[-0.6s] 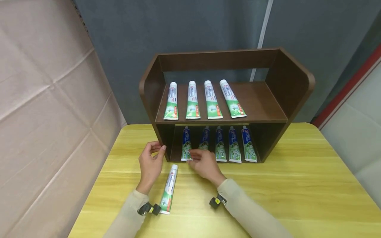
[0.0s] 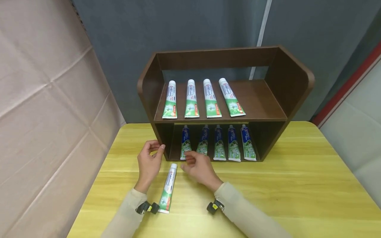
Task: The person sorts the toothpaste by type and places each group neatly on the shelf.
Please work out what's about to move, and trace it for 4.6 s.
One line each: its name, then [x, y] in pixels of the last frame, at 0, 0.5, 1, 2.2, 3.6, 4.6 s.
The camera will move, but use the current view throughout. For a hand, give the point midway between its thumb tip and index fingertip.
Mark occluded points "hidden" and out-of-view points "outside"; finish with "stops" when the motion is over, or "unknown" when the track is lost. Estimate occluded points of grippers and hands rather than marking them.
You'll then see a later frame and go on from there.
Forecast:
white and green toothpaste tube: [168, 189] [168, 189] [168, 189] [171, 187] [186, 193] [202, 189]
right hand: [182, 161] [173, 168] [169, 175] [169, 177] [178, 177] [196, 172]

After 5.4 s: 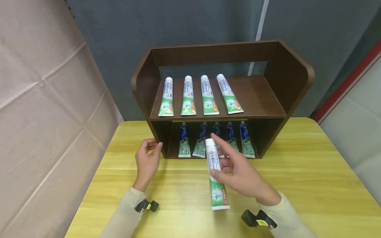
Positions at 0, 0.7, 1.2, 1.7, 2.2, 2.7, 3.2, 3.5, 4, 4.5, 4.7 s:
white and green toothpaste tube: [215, 175] [226, 161] [236, 148] [246, 131] [249, 115] [253, 100] [254, 91] [252, 88] [252, 89] [251, 93] [250, 94]
right hand: [211, 154] [223, 139] [234, 125] [245, 108] [249, 93] [254, 77] [253, 70] [250, 68] [248, 72] [247, 79] [247, 81]

